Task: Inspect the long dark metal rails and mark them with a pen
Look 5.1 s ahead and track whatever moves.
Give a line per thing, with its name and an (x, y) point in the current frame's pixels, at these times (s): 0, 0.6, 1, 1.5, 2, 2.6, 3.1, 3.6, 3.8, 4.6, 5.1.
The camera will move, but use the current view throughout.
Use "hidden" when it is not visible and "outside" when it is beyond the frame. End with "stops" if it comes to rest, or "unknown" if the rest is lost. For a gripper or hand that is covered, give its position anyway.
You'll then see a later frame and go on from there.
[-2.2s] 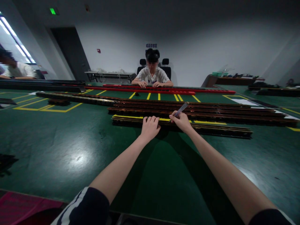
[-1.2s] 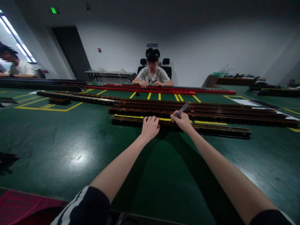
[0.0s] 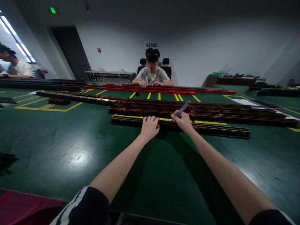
bundle of long dark metal rails: (178, 126) (178, 125) (178, 125) (175, 125) (173, 125) stops

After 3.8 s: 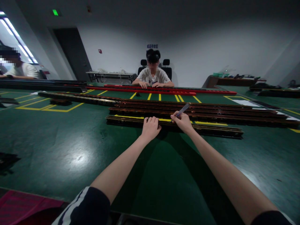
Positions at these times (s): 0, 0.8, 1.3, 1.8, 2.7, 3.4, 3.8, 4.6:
bundle of long dark metal rails: (172, 126) (172, 126) (172, 126) (171, 126) (171, 126) (166, 125) stops

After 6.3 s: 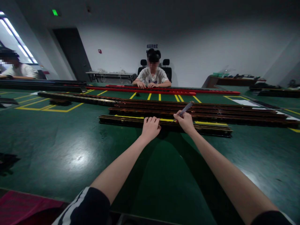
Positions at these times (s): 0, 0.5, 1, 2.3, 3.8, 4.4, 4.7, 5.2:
bundle of long dark metal rails: (163, 125) (163, 125) (163, 125) (157, 125) (157, 125) (155, 124) stops

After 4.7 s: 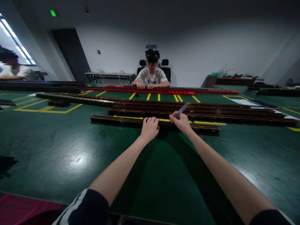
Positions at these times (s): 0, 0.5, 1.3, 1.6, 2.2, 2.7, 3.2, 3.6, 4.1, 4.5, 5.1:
bundle of long dark metal rails: (153, 124) (152, 124) (153, 124) (151, 124) (148, 124) (149, 124) (148, 124) (148, 124) (147, 124) stops

